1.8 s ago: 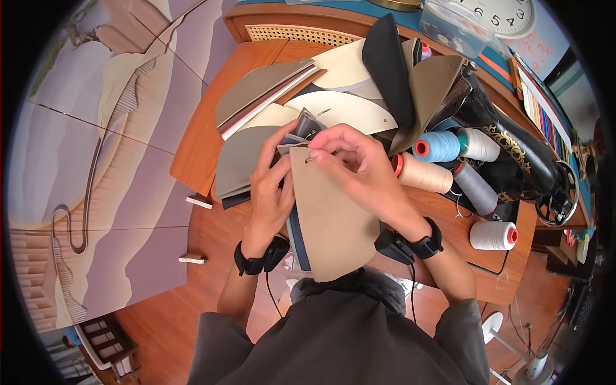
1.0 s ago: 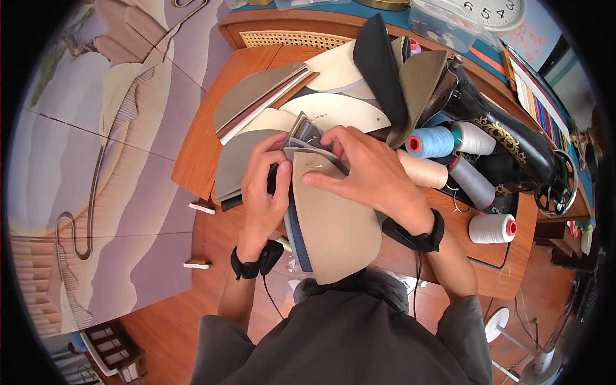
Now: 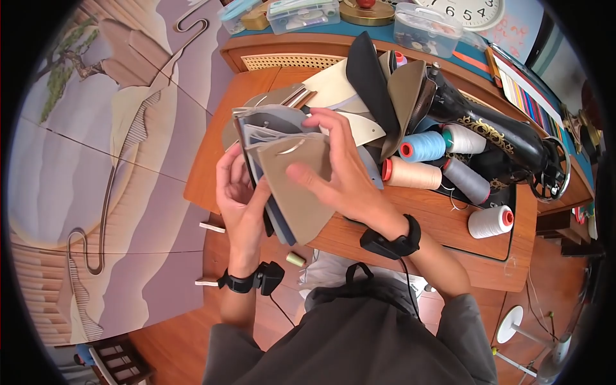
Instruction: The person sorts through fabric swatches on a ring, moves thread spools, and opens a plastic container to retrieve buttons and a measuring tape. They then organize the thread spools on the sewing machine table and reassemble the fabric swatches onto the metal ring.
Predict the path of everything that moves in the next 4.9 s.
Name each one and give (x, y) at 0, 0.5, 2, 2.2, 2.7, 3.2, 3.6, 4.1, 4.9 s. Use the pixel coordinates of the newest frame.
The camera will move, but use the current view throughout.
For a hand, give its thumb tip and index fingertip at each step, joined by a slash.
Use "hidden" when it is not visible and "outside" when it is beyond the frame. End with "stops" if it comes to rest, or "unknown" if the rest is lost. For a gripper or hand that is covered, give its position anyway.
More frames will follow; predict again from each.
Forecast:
bundle of fabric swatches on metal ring: (287, 168) (292, 169) (221, 158) (230, 157) (263, 159) (276, 157) (287, 158) (281, 145) (288, 148)
cream fabric swatch: (358, 128) (358, 128) (317, 138) (315, 139) (328, 130) (332, 122) (372, 178) (324, 188) (327, 199)
left hand: (271, 176)/(241, 143) (286, 175)/(252, 148) (186, 170)/(152, 168) (199, 164)/(165, 163) (237, 153)/(215, 160) (244, 151)/(222, 146) (250, 150)/(259, 138) (279, 151)/(280, 144) (288, 153)/(289, 145)
right hand: (286, 171)/(313, 126) (297, 177)/(304, 148) (352, 142)/(345, 119) (360, 146)/(350, 119) (358, 139)/(349, 115) (349, 124)/(348, 119) (359, 109)/(337, 101) (321, 133)/(307, 127) (316, 142)/(300, 139)

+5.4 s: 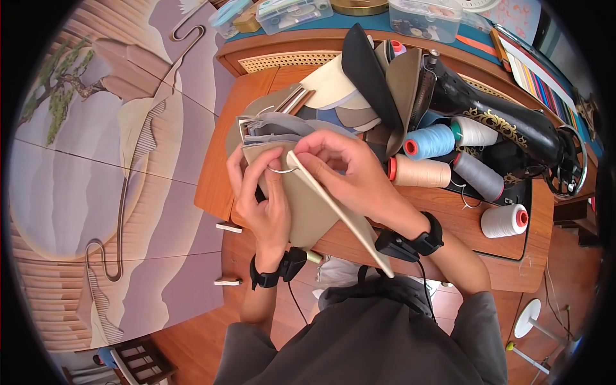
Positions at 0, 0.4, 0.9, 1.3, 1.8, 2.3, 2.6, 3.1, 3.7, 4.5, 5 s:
bundle of fabric swatches on metal ring: (291, 171) (282, 169) (268, 155) (283, 164) (305, 180) (301, 179) (307, 180) (320, 178) stops
cream fabric swatch: (342, 214) (333, 220) (317, 230) (325, 217) (342, 194) (346, 191) (349, 189) (360, 186) stops
left hand: (275, 161)/(279, 151) (267, 164)/(271, 148) (287, 173)/(218, 169) (283, 198)/(233, 146) (302, 170)/(256, 114) (303, 173)/(234, 125) (304, 178)/(250, 136) (328, 174)/(275, 118) (296, 169)/(284, 119) (303, 168)/(289, 123) (303, 168)/(289, 124)
right hand: (300, 161)/(296, 157) (292, 180)/(279, 157) (281, 189)/(286, 164) (304, 174)/(300, 146) (319, 142)/(317, 134) (327, 135)/(322, 128) (327, 142)/(319, 131) (337, 127)/(335, 112) (343, 114)/(338, 102) stops

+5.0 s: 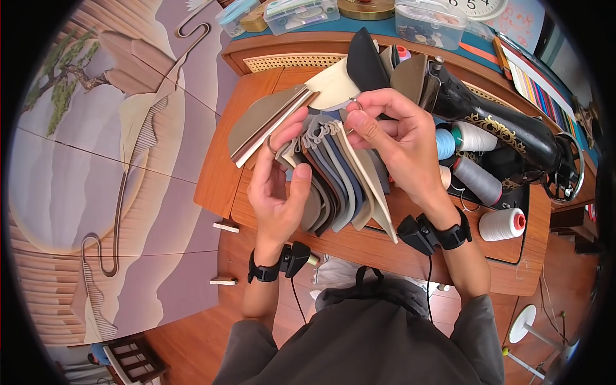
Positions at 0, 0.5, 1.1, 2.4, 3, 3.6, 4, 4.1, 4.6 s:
bundle of fabric swatches on metal ring: (329, 173) (329, 174) (330, 174) (321, 175) (312, 172) (312, 173) (305, 173) (302, 172) (280, 171)
cream fabric swatch: (371, 183) (370, 183) (371, 183) (364, 187) (355, 187) (356, 191) (341, 198) (336, 197) (304, 191)
blue fabric swatch: (372, 179) (372, 179) (372, 179) (372, 179) (372, 179) (372, 179) (361, 166) (359, 164) (353, 157)
left hand: (311, 165)/(298, 122) (305, 168)/(298, 122) (317, 168)/(300, 122) (318, 167)/(285, 124) (317, 162)/(245, 133) (338, 165)/(285, 120) (308, 153)/(278, 124) (307, 160)/(288, 129) (263, 160)/(251, 142)
right hand: (349, 116)/(347, 104) (349, 115)/(348, 105) (350, 116)/(348, 105) (344, 124)/(342, 111) (346, 123)/(341, 111) (335, 137)/(333, 122) (326, 142)/(317, 129) (319, 143)/(309, 132) (370, 188)/(366, 177)

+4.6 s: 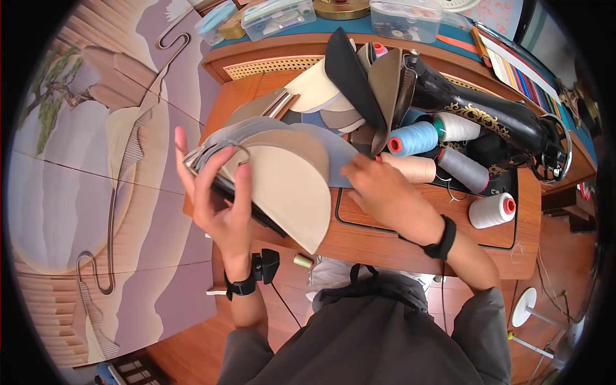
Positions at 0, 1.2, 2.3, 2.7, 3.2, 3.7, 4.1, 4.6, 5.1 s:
bundle of fabric swatches on metal ring: (262, 175) (283, 184) (307, 191) (307, 193) (307, 191) (303, 187) (303, 189) (309, 190) (293, 192)
cream fabric swatch: (287, 193) (307, 217) (327, 236) (327, 237) (329, 227) (329, 221) (330, 218) (334, 220) (321, 224)
blue fabric swatch: (335, 156) (364, 198) (372, 207) (371, 207) (372, 201) (369, 195) (367, 189) (372, 201) (357, 184)
left hand: (245, 166)/(232, 148) (284, 185)/(292, 170) (316, 200)/(326, 187) (317, 199)/(326, 188) (314, 193)/(326, 178) (306, 181)/(313, 160) (312, 178)/(319, 154) (316, 184)/(324, 159) (296, 181)/(299, 159)
right hand: (355, 186)/(350, 175) (341, 148)/(317, 128) (345, 181)/(337, 163) (348, 181)/(336, 161) (344, 172)/(334, 158) (353, 169)/(339, 142) (359, 152)/(341, 133) (361, 160)/(339, 150) (342, 187)/(320, 160)

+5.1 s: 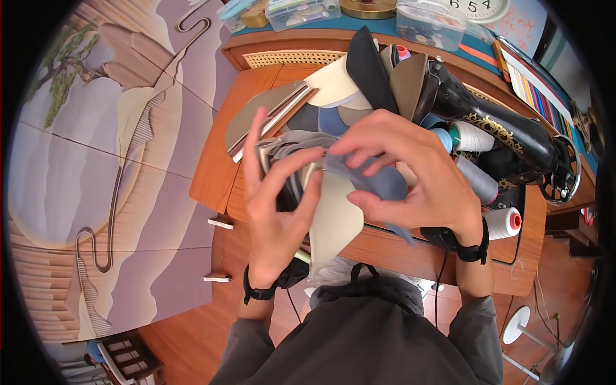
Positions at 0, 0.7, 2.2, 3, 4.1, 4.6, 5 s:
bundle of fabric swatches on metal ring: (310, 185) (263, 177) (245, 172) (259, 171) (272, 175) (276, 178) (269, 183)
cream fabric swatch: (334, 219) (301, 235) (262, 223) (274, 217) (287, 220) (289, 221) (280, 219)
blue fabric swatch: (377, 183) (290, 169) (278, 178) (289, 181) (306, 188) (306, 191) (295, 200)
black fabric swatch: (371, 71) (371, 71) (369, 99) (297, 136) (322, 147) (323, 155) (283, 158)
left hand: (313, 174)/(318, 152) (259, 175)/(233, 138) (241, 183)/(230, 154) (255, 169)/(263, 152) (280, 171)/(293, 156) (285, 173)/(294, 157) (271, 173)/(266, 150)
right hand: (360, 184)/(342, 154) (314, 204)/(281, 178) (327, 92)/(313, 76) (298, 142)/(299, 132) (307, 147)/(294, 131) (308, 157)/(290, 143) (303, 172)/(275, 157)

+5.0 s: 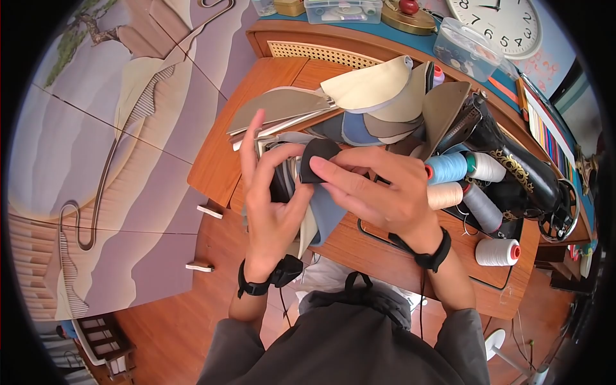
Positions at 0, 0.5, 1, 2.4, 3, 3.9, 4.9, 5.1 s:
bundle of fabric swatches on metal ring: (303, 188) (298, 184) (276, 186) (285, 186) (297, 183) (312, 186) (307, 187) (308, 190)
cream fabric swatch: (308, 228) (305, 228) (283, 220) (292, 243) (303, 240) (314, 242) stops
blue fabric swatch: (327, 210) (324, 209) (307, 146) (315, 151) (328, 151) (347, 156) hidden hidden
black fabric swatch: (332, 166) (343, 189) (310, 206) (315, 203) (327, 203) (342, 210) (338, 216) (337, 218)
brown fabric swatch: (445, 110) (445, 110) (445, 110) (445, 110) (445, 110) (355, 131) (367, 158) (365, 160)
cream fabric swatch: (367, 85) (367, 85) (367, 85) (354, 86) (356, 76) (362, 80) stops
left hand: (302, 176)/(304, 151) (298, 177)/(296, 154) (273, 173)/(249, 143) (282, 174)/(263, 151) (291, 172)/(273, 148) (309, 168)/(300, 146) (308, 171)/(301, 147) (318, 170)/(309, 148)
right hand: (341, 182)/(323, 162) (353, 188)/(335, 175) (310, 209)/(286, 175) (371, 73)/(386, 69) (352, 71)/(355, 54) (354, 129)/(356, 110) (343, 153)/(333, 136) (344, 152)/(332, 139)

